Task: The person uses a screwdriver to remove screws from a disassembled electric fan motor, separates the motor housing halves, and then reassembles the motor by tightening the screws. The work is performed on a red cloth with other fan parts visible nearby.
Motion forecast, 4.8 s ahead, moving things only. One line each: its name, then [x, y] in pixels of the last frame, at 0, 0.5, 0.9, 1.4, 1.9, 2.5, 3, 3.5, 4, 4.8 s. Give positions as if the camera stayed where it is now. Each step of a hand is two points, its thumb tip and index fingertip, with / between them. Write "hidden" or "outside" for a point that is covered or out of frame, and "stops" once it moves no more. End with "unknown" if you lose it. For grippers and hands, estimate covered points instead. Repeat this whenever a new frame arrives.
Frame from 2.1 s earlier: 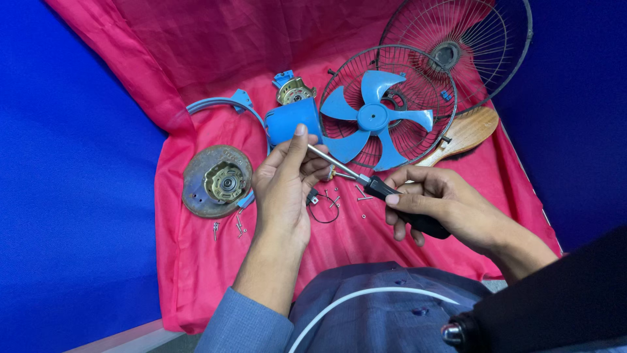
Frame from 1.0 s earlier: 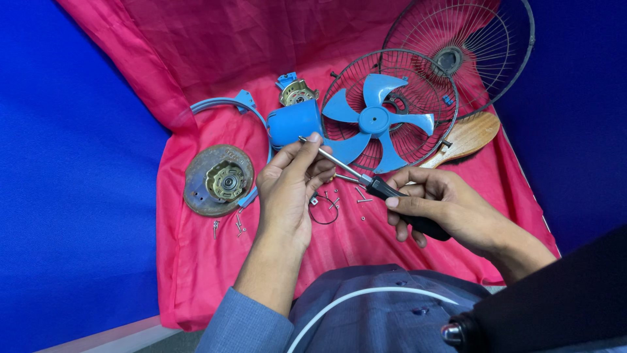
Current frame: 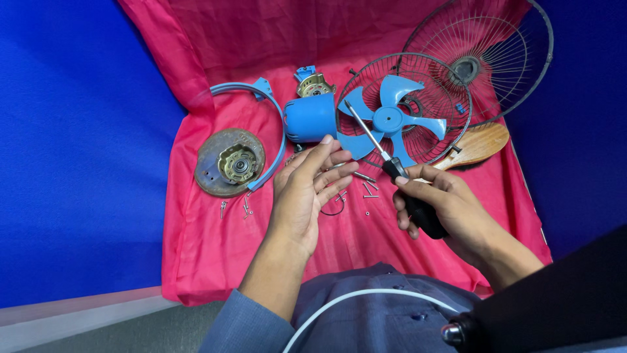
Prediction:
black-handled screwdriver: [392, 167] [391, 169] [381, 180] [394, 182] [390, 183] [389, 185] [391, 185] [382, 183] [393, 193] [404, 194]
copper-wound motor stator: hidden [294, 178] [294, 178] [294, 178] [294, 178] [294, 182] [301, 190] [297, 199] [328, 197] [351, 193]
brass-coloured motor housing half: [239, 165] [239, 165] [239, 165] [239, 165] [239, 165] [239, 165] [239, 165] [239, 165] [239, 165] [243, 177]
left hand: [325, 141]/[338, 147] [313, 166]/[324, 168] [309, 178]/[316, 177] [288, 179]/[294, 181] [329, 201]/[281, 171] [327, 198]/[279, 167] [323, 190]/[293, 183] [335, 194]/[324, 179] [332, 207]/[318, 180] [232, 186]/[226, 190]
right hand: [403, 181]/[396, 183] [401, 175]/[395, 187] [388, 187]/[382, 200] [371, 211]/[381, 208] [368, 209]/[378, 208] [368, 214]/[381, 214] [362, 207]/[366, 202] [357, 182]/[362, 201] [377, 176]/[373, 190] [396, 176]/[391, 192]

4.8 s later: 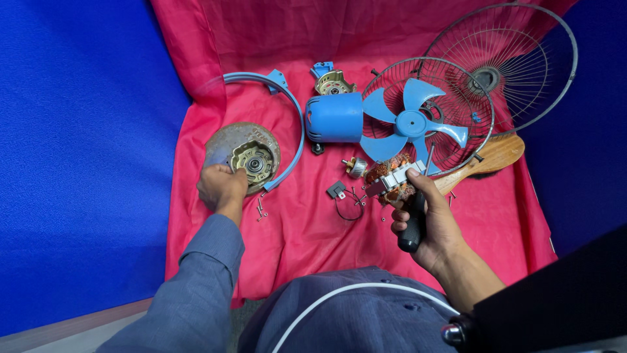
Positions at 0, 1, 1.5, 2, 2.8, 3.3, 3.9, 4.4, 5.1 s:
black-handled screwdriver: [420, 190] [428, 172] [415, 157] [407, 157] [403, 158] [397, 163] [391, 169] [385, 171] [354, 176]
copper-wound motor stator: [394, 178] [394, 174] [370, 182] [365, 185] [365, 187] [348, 182] [339, 192] [318, 197] [311, 198]
brass-coloured motor housing half: [253, 163] [345, 167] [349, 180] [348, 180] [345, 180] [339, 184] [338, 192] [321, 198] [318, 198]
left hand: [240, 171]/[233, 175] [337, 172]/[340, 157] [361, 184]/[369, 169] [360, 182]/[369, 171] [376, 195]/[379, 169] [337, 175]/[354, 172] [332, 179]/[351, 175] [319, 175]/[331, 175] [298, 165]/[330, 176]
right hand: [414, 171]/[406, 188] [415, 171]/[405, 172] [380, 178]/[392, 188] [370, 174]/[389, 188] [361, 170]/[382, 182] [373, 177]/[376, 179] [360, 191]/[367, 188] [374, 183]/[376, 180] [342, 180]/[362, 162]

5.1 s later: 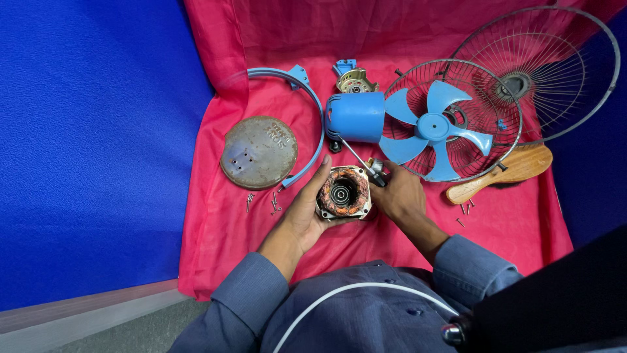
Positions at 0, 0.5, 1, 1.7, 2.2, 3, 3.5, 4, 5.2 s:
black-handled screwdriver: [375, 176] [382, 167] [433, 146] [397, 152] [382, 167] [387, 175] [395, 169] [387, 173] [395, 178]
copper-wound motor stator: [344, 192] [343, 194] [340, 190] [341, 191] [342, 193] [350, 187] [355, 181] [353, 183] [358, 184]
brass-coloured motor housing half: [342, 195] [340, 196] [338, 193] [339, 197] [340, 199] [349, 195] [353, 192] [352, 191] [357, 191]
metal rotor with shaft: [376, 168] [374, 172] [395, 147] [366, 174] [348, 185] [351, 181] [356, 178] [355, 182] [361, 181]
left hand: [323, 161]/[353, 175] [323, 162]/[351, 176] [318, 158]/[348, 173] [326, 160]/[351, 169] [332, 162]/[352, 172] [335, 169]/[359, 166] [344, 179]/[356, 168] [343, 178]/[358, 166] [351, 183]/[363, 170]
right hand: [363, 180]/[384, 163] [367, 176]/[387, 171] [415, 150]/[407, 149] [382, 170]/[369, 168] [361, 183]/[354, 179] [367, 175]/[371, 199] [370, 174]/[374, 190] [371, 176]/[374, 201] [375, 178]/[380, 202]

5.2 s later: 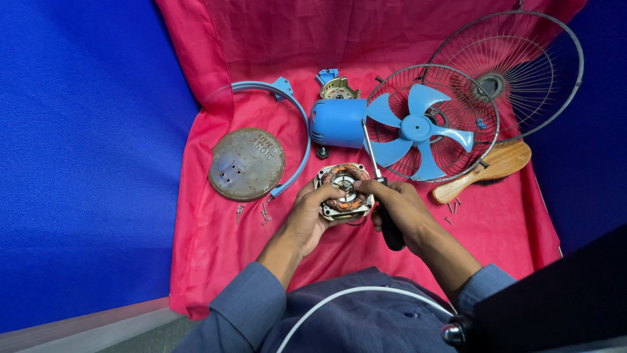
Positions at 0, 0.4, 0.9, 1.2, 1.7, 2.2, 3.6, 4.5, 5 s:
black-handled screwdriver: [380, 181] [385, 178] [391, 118] [386, 69] [366, 82] [376, 56] [414, 162] [431, 140] [394, 139]
copper-wound motor stator: [345, 189] [349, 185] [343, 170] [334, 158] [321, 143] [330, 151] [323, 156] [319, 160] [336, 168]
brass-coloured motor housing half: [344, 197] [348, 192] [342, 176] [334, 170] [324, 161] [332, 170] [327, 173] [321, 175] [330, 183]
metal rotor with shaft: [346, 187] [351, 184] [343, 168] [333, 155] [319, 138] [327, 146] [318, 151] [319, 158] [342, 159]
perforated metal motor housing half: [339, 91] [339, 91] [339, 91] [339, 91] [342, 84] [360, 69] [373, 160] [382, 137] [345, 160]
left hand: [337, 189]/[349, 176] [338, 185]/[351, 168] [335, 163]/[345, 155] [319, 149]/[337, 143] [304, 137]/[333, 128] [312, 145]/[336, 139] [299, 139]/[332, 137] [304, 141]/[317, 137] [315, 138]/[339, 141]
right hand: [361, 183]/[368, 206] [373, 165]/[370, 192] [376, 126]/[379, 132] [380, 83]/[378, 75] [360, 98]/[366, 81] [363, 69]/[369, 56] [395, 153]/[390, 152] [414, 127]/[414, 128] [370, 135]/[367, 139]

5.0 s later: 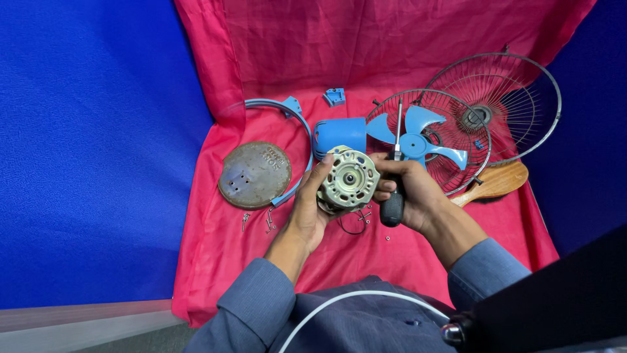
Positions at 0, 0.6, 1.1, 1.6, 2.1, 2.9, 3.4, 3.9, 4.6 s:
black-handled screwdriver: [397, 162] [380, 154] [384, 168] [389, 166] [392, 169] [385, 180] [378, 191] [377, 196] [411, 215]
copper-wound motor stator: [343, 186] [346, 187] [346, 189] [351, 188] [349, 186] [347, 195] [342, 203] [342, 209] [334, 204]
brass-coloured motor housing half: [337, 201] [343, 206] hidden hidden hidden hidden hidden [339, 223] [325, 200]
perforated metal motor housing half: [350, 179] [349, 180] [347, 182] [354, 184] [357, 189] [350, 193] [345, 200] [345, 203] [342, 211]
left hand: [325, 159]/[346, 161] [340, 173]/[343, 161] [340, 174]/[346, 166] [348, 179]/[354, 166] [355, 185]/[357, 166] [346, 182]/[350, 180] [343, 192]/[347, 192] [342, 191]/[346, 195] [347, 222]/[323, 194]
right hand: [375, 157]/[372, 160] [358, 175]/[353, 155] [361, 173]/[368, 186] [370, 174]/[379, 191] [374, 185]/[372, 183] [365, 187]/[375, 199] [359, 193]/[366, 208] [358, 193]/[359, 209] [400, 223]/[400, 219]

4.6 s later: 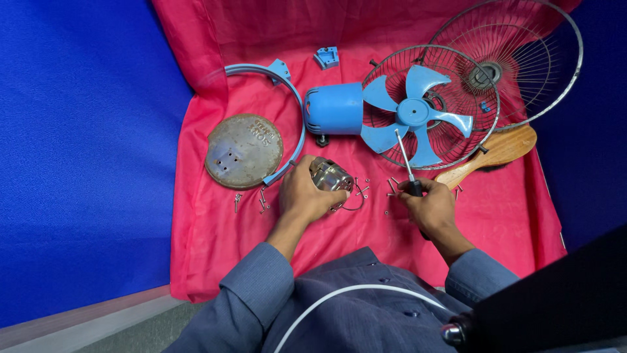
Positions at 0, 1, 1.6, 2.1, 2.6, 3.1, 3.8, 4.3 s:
black-handled screwdriver: [414, 185] [398, 164] [363, 171] [357, 174] [351, 182] [350, 181] [352, 170] [356, 173]
copper-wound motor stator: [331, 177] [329, 186] [326, 188] [326, 191] [325, 194] [329, 197] [329, 194] [327, 190]
brass-coloured motor housing half: [321, 173] [319, 178] [319, 178] [321, 179] [320, 182] [326, 185] [326, 181] [327, 176]
perforated metal motor housing half: [340, 184] [335, 196] [331, 202] [329, 207] [326, 210] [331, 212] [332, 208] [330, 207]
long silver screw: hidden [368, 173] [338, 185] hidden hidden hidden hidden hidden
left hand: [346, 196]/[320, 166] [342, 207]/[321, 169] [339, 213]/[325, 177] [336, 218]/[329, 178] [331, 222]/[330, 181] [334, 225]/[337, 179] [338, 220]/[332, 164] [331, 215]/[336, 168]
right hand: [402, 194]/[402, 189] [380, 174]/[378, 173] [345, 187]/[339, 182] [343, 190]/[343, 186] [333, 197]/[335, 177] [343, 207]/[346, 190] [343, 192]/[342, 180] [343, 193]/[347, 181]

